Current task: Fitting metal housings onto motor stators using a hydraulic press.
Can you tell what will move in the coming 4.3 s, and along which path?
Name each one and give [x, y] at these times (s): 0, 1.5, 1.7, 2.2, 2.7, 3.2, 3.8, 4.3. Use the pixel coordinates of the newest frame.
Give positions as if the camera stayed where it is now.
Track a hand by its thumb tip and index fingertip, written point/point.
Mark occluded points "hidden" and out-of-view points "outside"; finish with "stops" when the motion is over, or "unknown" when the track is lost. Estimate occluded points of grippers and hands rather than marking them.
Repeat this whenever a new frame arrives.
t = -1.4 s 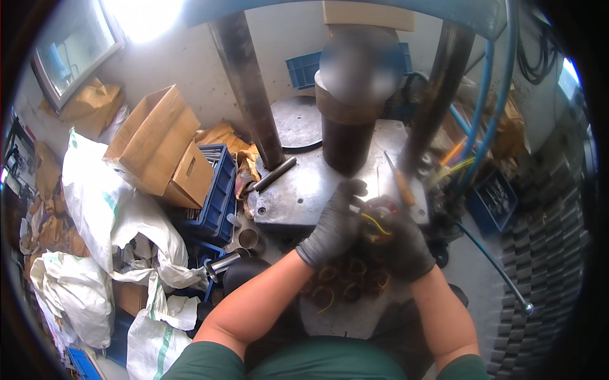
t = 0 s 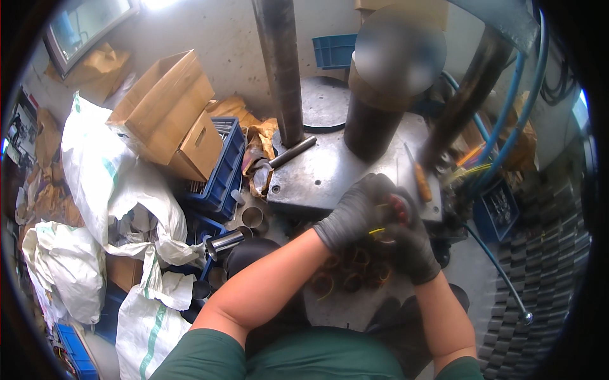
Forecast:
motor stator with copper windings and coloured wires: [390, 215] [345, 157] [349, 159] [357, 167] [360, 175] [362, 178] [366, 183] [352, 173]
left hand: [394, 216]/[393, 193] [310, 137]/[353, 145] [314, 137]/[359, 147] [322, 142]/[371, 156] [326, 148]/[371, 164] [331, 148]/[373, 167] [349, 156]/[370, 173] [327, 145]/[363, 168]
right hand: [391, 228]/[393, 191] [400, 221]/[396, 212] [399, 219]/[397, 213] [439, 223]/[435, 203] [434, 212]/[427, 197] [434, 205]/[428, 196] [387, 229]/[387, 213] [436, 224]/[431, 215]

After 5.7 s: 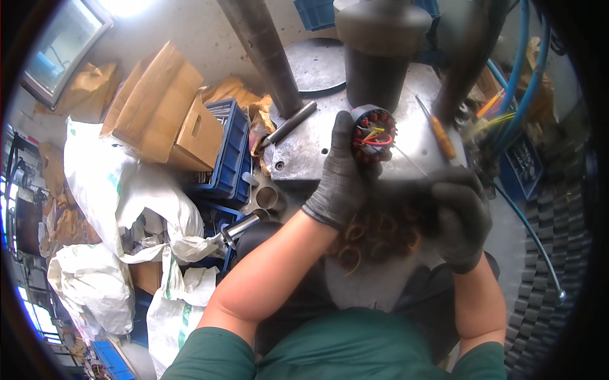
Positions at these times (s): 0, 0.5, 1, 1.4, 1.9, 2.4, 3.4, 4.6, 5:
motor stator with copper windings and coloured wires: [373, 134] [387, 137] [395, 142] [393, 144] [398, 158] [369, 138] [357, 127] [353, 128] [385, 143]
thin metal rod: [411, 162] [416, 176] [416, 169] [419, 165] [423, 161] [426, 158] [409, 156] [414, 134] [413, 135]
left hand: [338, 109]/[374, 121] [361, 117]/[389, 128] [371, 125]/[395, 133] [367, 125]/[395, 131] [375, 136]/[403, 147] [329, 114]/[377, 128] [314, 110]/[370, 112] [301, 115]/[371, 114] [367, 149]/[383, 113]
right hand: [441, 197]/[434, 192] [434, 211]/[428, 202] [440, 199]/[432, 192] [421, 202]/[415, 188] [409, 195]/[403, 183] [450, 187]/[442, 182] [437, 184]/[431, 179] [410, 161]/[411, 149] [404, 179]/[421, 147]

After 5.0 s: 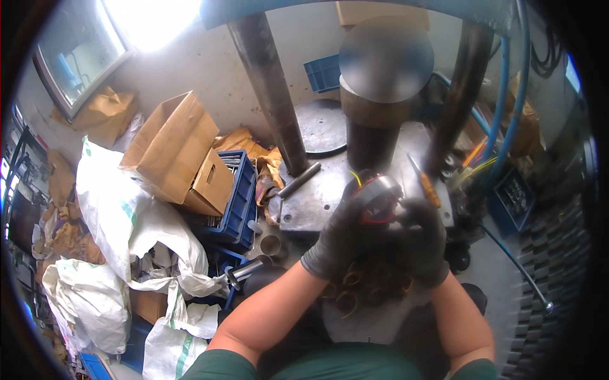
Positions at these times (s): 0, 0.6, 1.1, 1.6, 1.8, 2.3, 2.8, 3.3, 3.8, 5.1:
motor stator with copper windings and coloured wires: [378, 200] [400, 224] [404, 228] [411, 229] [411, 213] [395, 32] [394, 35] [381, 39] [385, 34] [398, 33]
shiny cylindrical motor housing: [247, 271] [247, 271] [247, 271] hidden hidden hidden hidden hidden hidden [250, 257]
left hand: [362, 208]/[377, 175] [405, 262]/[368, 186] [399, 247]/[391, 197] [396, 238]/[385, 191] [401, 230]/[395, 169] [391, 56]/[360, 24] [391, 47]/[359, 35] [368, 38]/[359, 28] [381, 58]/[353, 34] [247, 258]/[250, 256]
right hand: [394, 229]/[408, 202] [392, 244]/[403, 207] [393, 242]/[399, 208] [393, 234]/[392, 212] [394, 229]/[395, 211] [366, 279]/[360, 256] [365, 275]/[360, 258] [370, 273]/[368, 256] [389, 280]/[381, 265] [559, 167]/[561, 149]

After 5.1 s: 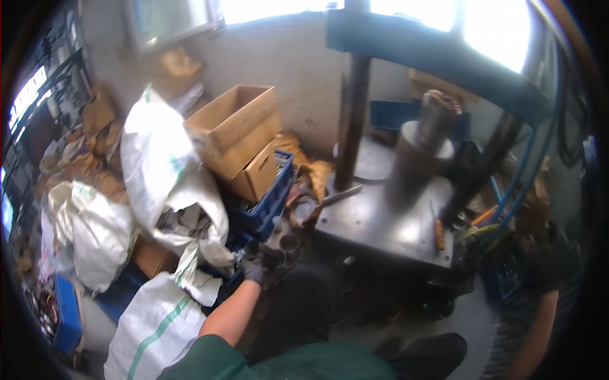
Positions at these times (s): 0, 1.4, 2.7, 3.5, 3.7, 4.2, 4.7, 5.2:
shiny cylindrical motor housing: [253, 251] [385, 71] [421, 70] [424, 76] [425, 76] [427, 77] [429, 80] [423, 78]
blue press lever with metal ball knob: hidden hidden [488, 297] [468, 316] [470, 315] [471, 314] [473, 309] [492, 279]
left hand: [247, 252]/[251, 251] [392, 70]/[379, 65] [437, 79]/[415, 53] [435, 112]/[412, 94] [433, 112]/[409, 94] [436, 114]/[413, 95] [436, 110]/[423, 97] [405, 83]/[420, 89]
right hand: [542, 230]/[547, 215] [532, 227]/[536, 209] [495, 320]/[500, 302] [453, 360]/[460, 365] [456, 359]/[463, 365] [460, 358]/[466, 365] [472, 351]/[477, 348] [527, 273]/[529, 262]

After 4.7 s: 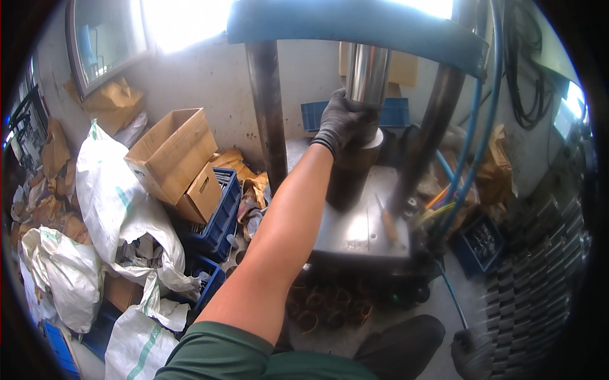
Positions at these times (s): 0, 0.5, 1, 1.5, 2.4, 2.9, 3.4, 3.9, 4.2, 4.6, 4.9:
shiny cylindrical motor housing: [367, 76] [364, 75] [365, 79] [366, 85] [367, 92] [368, 89] [363, 94] [363, 98] [364, 101] stops
blue press lever with metal ball knob: [453, 298] [467, 266] [454, 303] [455, 301] [470, 279] [461, 298] [453, 302] [455, 292] [456, 295] stops
left hand: [376, 105]/[364, 94] [344, 84]/[362, 87] [380, 118]/[356, 88] [380, 111]/[360, 89] [379, 109]/[366, 95] [377, 110]/[361, 94] [375, 111]/[356, 94] [376, 113]/[354, 99] [377, 114]/[355, 101] stops
right hand: [457, 341]/[463, 337] [504, 255]/[504, 243] [450, 346]/[457, 349] [454, 343]/[461, 350] [497, 275]/[507, 262] [462, 344]/[468, 338] [448, 351]/[454, 353] [463, 338]/[462, 327] [461, 341]/[460, 335] [459, 344]/[457, 339] [464, 338]/[462, 333]

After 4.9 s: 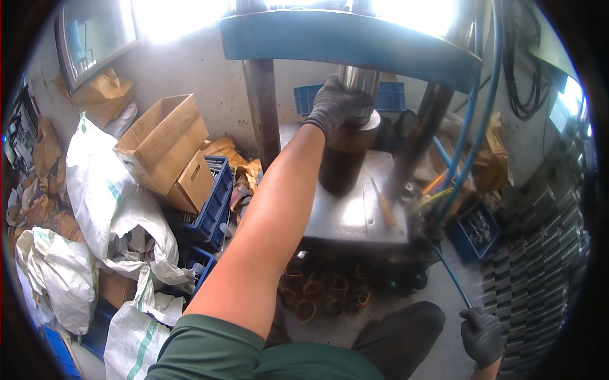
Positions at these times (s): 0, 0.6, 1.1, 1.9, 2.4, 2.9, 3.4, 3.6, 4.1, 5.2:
shiny cylindrical motor housing: [359, 86] [359, 87] [358, 89] [356, 86] [350, 143] [346, 208] [307, 188] [308, 196] [328, 207] hidden
dull steel sleeve tube: hidden hidden hidden hidden [359, 182] [356, 242] [334, 210] [340, 210] [412, 139] [355, 97]
blue press lever with metal ball knob: [457, 282] [456, 281] [456, 281] [481, 231] [469, 277] stops
left hand: [372, 99]/[348, 87] [373, 99]/[349, 88] [372, 100]/[348, 89] [370, 94]/[338, 69] [368, 165]/[350, 132] [354, 213]/[347, 209] [325, 179]/[305, 160] [327, 187]/[311, 168] [322, 177]/[312, 172] [391, 278]/[402, 265]
right hand: [465, 325]/[463, 319] [464, 325]/[462, 319] [468, 322]/[466, 317] [507, 178]/[509, 176] [501, 236]/[507, 225] [349, 263]/[364, 231] [331, 228]/[347, 193] [338, 232]/[352, 199] [404, 170]/[415, 155] [389, 278]/[387, 275]

